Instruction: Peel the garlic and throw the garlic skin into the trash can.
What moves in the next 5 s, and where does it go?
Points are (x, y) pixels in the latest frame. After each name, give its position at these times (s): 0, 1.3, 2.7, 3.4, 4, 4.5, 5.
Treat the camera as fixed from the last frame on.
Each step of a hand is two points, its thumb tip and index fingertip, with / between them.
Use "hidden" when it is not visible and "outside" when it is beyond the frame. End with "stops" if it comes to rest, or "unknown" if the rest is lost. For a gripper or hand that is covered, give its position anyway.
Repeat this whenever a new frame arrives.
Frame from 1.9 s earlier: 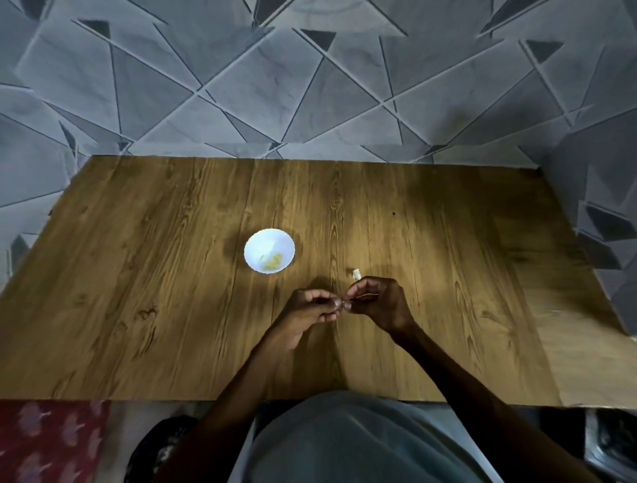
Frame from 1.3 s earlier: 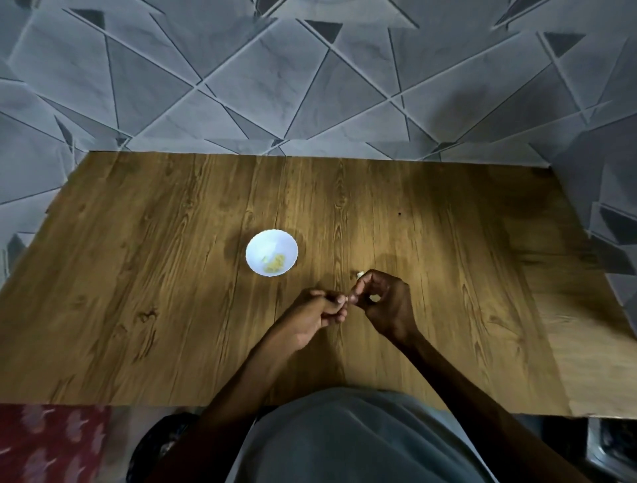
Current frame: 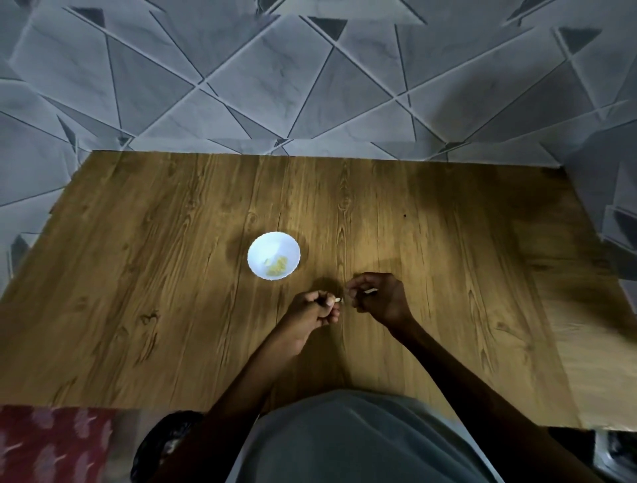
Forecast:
small garlic clove: (337, 300) (345, 309) (356, 295) (352, 300) (352, 301) (353, 284) (353, 285)
garlic skin scraps: hidden hidden (343, 315) (344, 328) stops
left hand: (329, 311)/(335, 307) (341, 312)/(343, 311) (343, 311)/(342, 310) (350, 303)/(353, 300) (348, 299)/(352, 300) (352, 284)/(356, 285) (350, 288)/(354, 286)
right hand: (353, 293)/(348, 289) (354, 314)/(349, 310) (358, 296)/(353, 300) (357, 303)/(355, 301) (360, 303)/(357, 301) (358, 285)/(355, 282) (360, 289)/(356, 286)

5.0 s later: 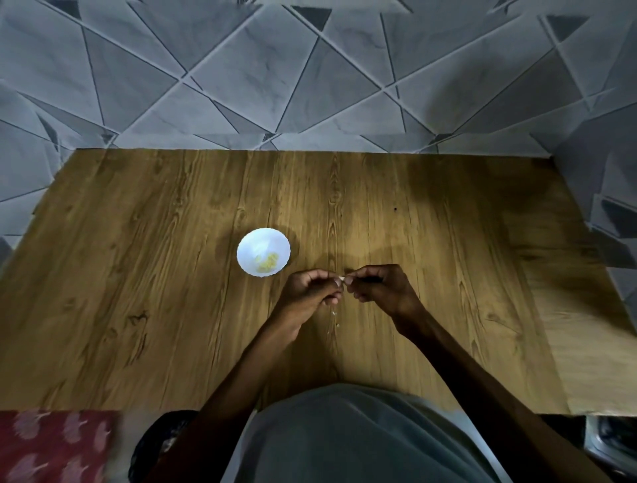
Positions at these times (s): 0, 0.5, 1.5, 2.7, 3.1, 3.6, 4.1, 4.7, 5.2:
small garlic clove: (342, 279) (344, 280) (343, 285) (332, 306) (333, 302) (334, 300) (322, 293) (308, 285) (308, 285)
left hand: (340, 282)/(343, 280) (341, 282)/(344, 280) (334, 299)/(339, 297) (320, 303)/(316, 307) (316, 303)/(322, 303) (325, 310)/(322, 306) (312, 313)/(317, 308) (307, 312)/(308, 312) (299, 309)/(308, 313)
right hand: (350, 283)/(346, 280) (349, 282)/(344, 279) (351, 290)/(346, 288) (337, 306)/(336, 308) (338, 306)/(339, 308) (338, 301)/(339, 302) (341, 295)/(343, 296) (322, 285)/(318, 286) (314, 310)/(312, 308)

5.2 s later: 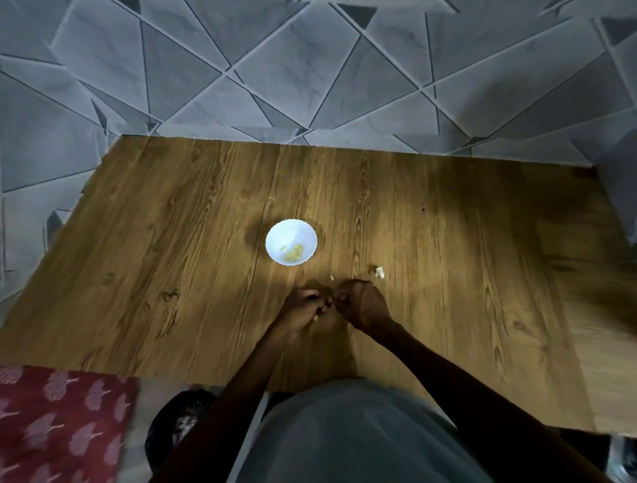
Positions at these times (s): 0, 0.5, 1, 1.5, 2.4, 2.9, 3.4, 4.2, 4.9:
garlic skin scraps: (357, 313) (357, 313) hidden hidden (297, 321) (299, 322) (307, 320) (306, 319) (326, 318)
left hand: (321, 301)/(331, 305) (318, 305)/(324, 306) (318, 309)/(326, 308) (312, 298)/(323, 298) (298, 301)/(314, 298) (302, 303)/(317, 298) (311, 299)/(326, 296) (306, 299)/(324, 297) (326, 301)/(342, 298)
right hand: (336, 302)/(334, 301) (358, 289)/(358, 288) (357, 330)/(353, 310) (353, 332)/(350, 319) (378, 320)/(364, 314) (386, 310)/(378, 306) (391, 311)/(383, 304) (347, 324)/(342, 316) (341, 312)/(329, 307)

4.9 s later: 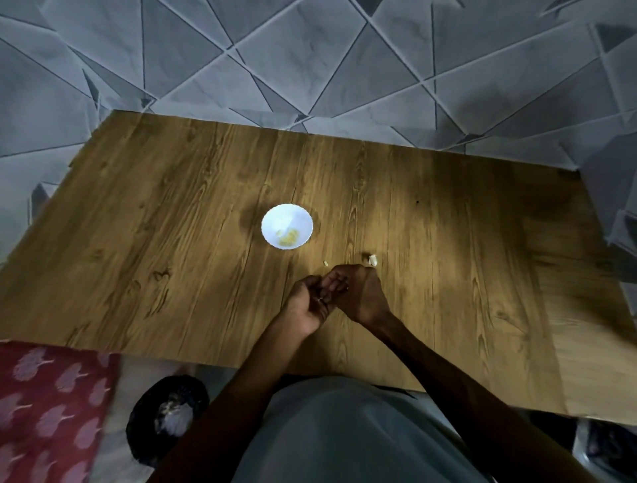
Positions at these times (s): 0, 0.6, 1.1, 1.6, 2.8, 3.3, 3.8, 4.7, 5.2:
garlic skin scraps: (320, 299) (318, 296) (316, 297) (272, 313) (66, 422) (145, 430) hidden hidden hidden
left hand: (320, 285)/(337, 281) (320, 281)/(336, 278) (321, 277)/(340, 274) (277, 295)/(294, 290) (56, 411)/(74, 394) (124, 441)/(145, 422) (129, 444)/(142, 430) (82, 399)/(85, 393) (299, 287)/(306, 280)
right hand: (335, 295)/(324, 290) (350, 281)/(332, 273) (359, 279)/(350, 269) (356, 320)/(349, 299) (35, 420)/(18, 425) unknown

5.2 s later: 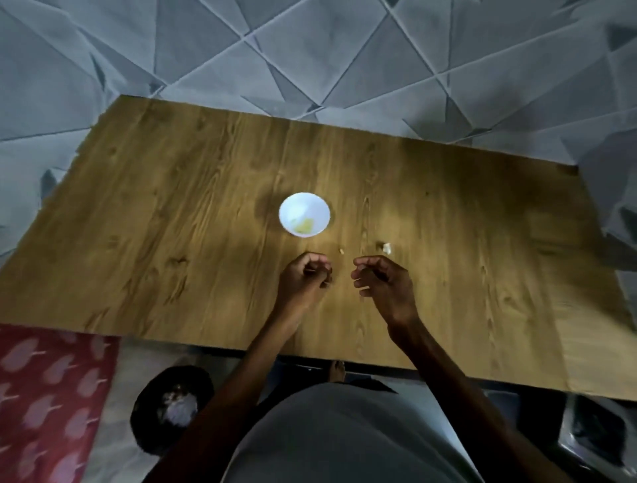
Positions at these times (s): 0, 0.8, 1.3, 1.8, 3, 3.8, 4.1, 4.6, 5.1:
left hand: (323, 272)/(331, 266) (310, 211)/(317, 212) (336, 218)/(345, 218) (376, 253)/(369, 244) (381, 255)/(378, 250) (390, 247)/(378, 235) (387, 249)/(378, 236) (388, 259)/(381, 247) (383, 260)/(381, 253)
right hand: (364, 273)/(355, 265) (379, 237)/(372, 234) (403, 244)/(401, 237) (388, 246)/(389, 247) (390, 250)/(389, 245) (388, 248)/(387, 246) (386, 249)/(386, 248) (385, 255)/(386, 255) (383, 259)/(386, 257)

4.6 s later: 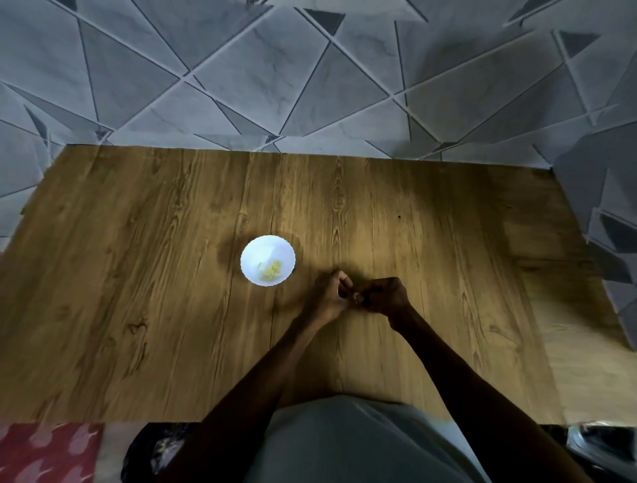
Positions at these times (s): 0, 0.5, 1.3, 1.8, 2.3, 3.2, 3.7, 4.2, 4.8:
partial garlic bulb: (357, 297) (357, 299) (361, 285) stops
small garlic clove: hidden hidden (343, 292) (345, 297) (344, 301) stops
left hand: (360, 298)/(352, 287) (356, 300)/(353, 293) (340, 293)/(345, 288) (340, 303)/(347, 298) (335, 308)/(331, 289) (342, 311)/(345, 308) (341, 309)/(344, 307) (345, 309)/(350, 311) (340, 310)/(346, 307)
right hand: (357, 295)/(358, 295) (355, 299)/(360, 295) (363, 281)/(359, 281) (353, 296)/(350, 295) (364, 312)/(358, 316) (357, 308)/(351, 308) stops

